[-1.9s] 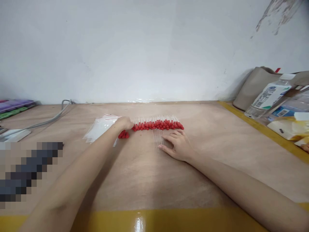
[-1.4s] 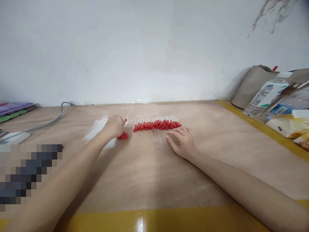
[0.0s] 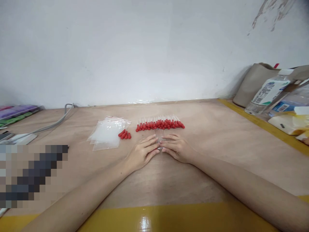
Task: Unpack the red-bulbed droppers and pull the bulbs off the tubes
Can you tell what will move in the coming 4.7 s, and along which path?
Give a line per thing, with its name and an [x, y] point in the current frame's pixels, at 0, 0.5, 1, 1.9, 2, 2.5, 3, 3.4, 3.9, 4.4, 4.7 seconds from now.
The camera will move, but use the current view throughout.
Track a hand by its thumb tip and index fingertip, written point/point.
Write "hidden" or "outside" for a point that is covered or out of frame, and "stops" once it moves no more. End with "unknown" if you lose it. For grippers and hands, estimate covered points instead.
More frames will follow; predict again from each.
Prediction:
red rubber dropper bulb: [156, 149] [157, 150] [155, 151] [122, 123] [116, 122] [119, 132] stops
clear glass dropper tube: [161, 149] [162, 150] [162, 151] [167, 131] [169, 132] [166, 137] hidden hidden hidden hidden hidden
red rubber dropper bulb: [138, 130] [138, 130] [138, 130] [138, 130] [138, 130] [138, 130] [138, 130] [138, 128] [153, 143] [154, 146] [155, 148]
clear glass dropper tube: hidden hidden hidden hidden hidden hidden hidden [139, 121] [163, 143] [163, 148] [161, 148]
left hand: [158, 151]/[162, 145] [157, 153]/[161, 150] [155, 153]/[160, 152] [122, 125]/[124, 122] [117, 124]/[118, 122] [119, 127]/[118, 128] [139, 129]/[135, 128] [137, 125]/[134, 127] [151, 146]/[151, 145] [157, 152]/[160, 141] [158, 151]/[162, 147]
right hand: [163, 150]/[159, 146] [165, 152]/[161, 150] [168, 152]/[162, 150] [175, 135]/[169, 130] [174, 135]/[170, 131] [166, 143]/[166, 139] [165, 146]/[166, 137] [167, 146]/[168, 138] [169, 146]/[165, 132] [167, 149]/[163, 145] [164, 153]/[159, 147]

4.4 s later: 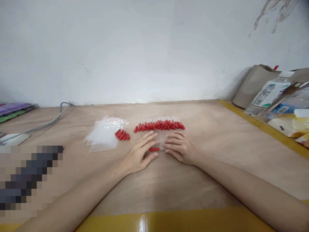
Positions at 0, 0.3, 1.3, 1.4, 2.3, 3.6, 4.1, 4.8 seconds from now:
red rubber dropper bulb: [154, 150] [156, 150] [156, 154] [156, 155] hidden hidden hidden [118, 132]
clear glass dropper tube: [163, 150] [161, 150] [162, 154] [162, 154] [170, 133] hidden hidden hidden
red rubber dropper bulb: [136, 130] [136, 130] [136, 130] [136, 130] [136, 130] [136, 129] [128, 131] [154, 146]
clear glass dropper tube: hidden hidden hidden hidden hidden hidden [134, 124] [165, 143]
left hand: [157, 154]/[160, 143] [158, 154]/[162, 149] [156, 157]/[160, 157] [156, 157]/[159, 157] unknown
right hand: [167, 151]/[163, 147] [164, 155]/[159, 149] [169, 155]/[161, 152] [170, 155]/[162, 152] [175, 137]/[172, 136] [169, 150]/[167, 137] [169, 150]/[168, 133] [168, 150]/[165, 136]

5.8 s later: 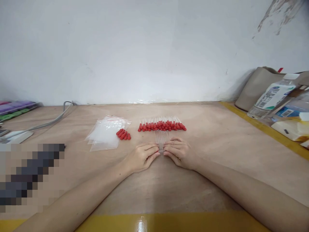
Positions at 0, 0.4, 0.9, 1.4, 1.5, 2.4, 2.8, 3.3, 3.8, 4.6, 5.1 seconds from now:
red rubber dropper bulb: [158, 151] [157, 153] [156, 154] [119, 120] [118, 122] [118, 128] [117, 130] stops
clear glass dropper tube: [163, 151] [163, 153] [164, 153] [174, 134] [175, 134] hidden hidden hidden hidden hidden hidden
red rubber dropper bulb: hidden hidden hidden hidden hidden [141, 127] [141, 126] [146, 140] [154, 147] [157, 150] [158, 153]
clear glass dropper tube: hidden hidden hidden hidden hidden hidden hidden [161, 140] [164, 147] [162, 150] [162, 153]
left hand: [157, 155]/[162, 151] [157, 155]/[161, 154] [155, 155]/[159, 153] [121, 123]/[121, 120] [119, 124]/[118, 120] [141, 126]/[136, 128] [144, 125]/[139, 130] [144, 142]/[142, 141] [153, 151]/[151, 147] [158, 152]/[162, 147] [158, 156]/[160, 155]
right hand: [165, 153]/[163, 152] [166, 155]/[165, 154] [173, 152]/[169, 151] [179, 136]/[177, 135] [179, 137]/[178, 137] [172, 146]/[171, 138] [172, 145]/[172, 138] [174, 145]/[176, 127] [167, 149]/[162, 145] [165, 152]/[159, 147] [166, 156]/[162, 153]

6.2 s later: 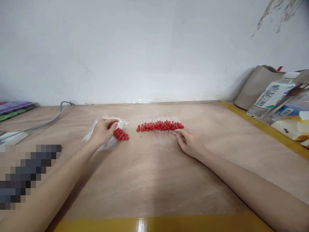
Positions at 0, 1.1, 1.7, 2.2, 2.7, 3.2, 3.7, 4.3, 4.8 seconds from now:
red rubber dropper bulb: [116, 121] [115, 130] stops
red rubber dropper bulb: [138, 129] [139, 128] [139, 129] [151, 149] [154, 151] [157, 152] stops
clear glass dropper tube: hidden hidden [146, 114] [164, 143] [164, 150] [162, 151] stops
left hand: [118, 123]/[119, 122] [141, 130]/[136, 131] [136, 135]/[134, 133] [146, 152]/[148, 150] [152, 153]/[155, 145] [159, 154]/[162, 150] [159, 156]/[162, 153] [158, 157]/[161, 157] [159, 156]/[162, 155]
right hand: [178, 136]/[174, 133] [173, 143]/[171, 136] [173, 140]/[169, 140] [180, 134]/[174, 132] [167, 151]/[164, 147] [163, 154]/[160, 149] [164, 156]/[161, 154] stops

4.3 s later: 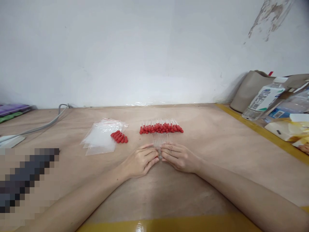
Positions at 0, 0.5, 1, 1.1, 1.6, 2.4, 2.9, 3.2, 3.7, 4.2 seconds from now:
red rubber dropper bulb: [157, 157] [156, 156] [157, 156] [157, 156] [157, 157] [144, 149] [113, 121] [115, 127] [113, 131] [113, 132]
clear glass dropper tube: [161, 157] [161, 156] [161, 156] [160, 156] [162, 157] [173, 148] [174, 136] hidden hidden hidden
left hand: [157, 160]/[160, 159] [158, 159]/[161, 158] [158, 157]/[162, 152] [158, 157]/[161, 153] [157, 159]/[159, 158] [147, 151]/[150, 151] [115, 124]/[114, 120] [116, 129]/[113, 127] [111, 127]/[111, 130] [139, 132]/[136, 132]
right hand: [165, 160]/[160, 157] [164, 159]/[160, 156] [163, 158]/[158, 154] [163, 157]/[159, 155] [166, 159]/[161, 155] [178, 148]/[171, 145] [178, 139]/[175, 140] [174, 141]/[172, 141] [170, 146]/[170, 139] [170, 146]/[171, 135]

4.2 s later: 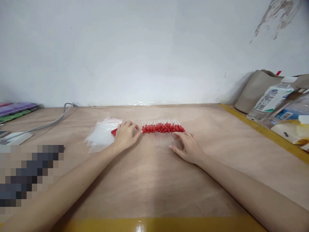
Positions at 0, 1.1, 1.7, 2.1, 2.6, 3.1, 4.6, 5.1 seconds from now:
red rubber dropper bulb: [143, 128] [152, 151] [156, 153] [156, 155] [155, 158] [128, 131] hidden [115, 131]
clear glass dropper tube: hidden [162, 150] [160, 153] [160, 156] [161, 158] [175, 136] hidden hidden
glass dropper with red bulb: hidden [141, 128] [141, 128] [141, 128] [141, 128] [141, 128] [136, 127] [156, 149]
left hand: [141, 131]/[138, 131] [147, 153]/[149, 150] [157, 156]/[160, 151] [155, 157]/[159, 155] [155, 160]/[158, 159] [126, 133]/[129, 130] [135, 130]/[132, 131] [145, 152]/[146, 149]
right hand: [172, 146]/[173, 134] [166, 154]/[161, 147] [162, 156]/[158, 149] [163, 158]/[159, 154] [167, 160]/[161, 157] [182, 139]/[177, 135] [174, 146]/[172, 137] [175, 147]/[174, 132]

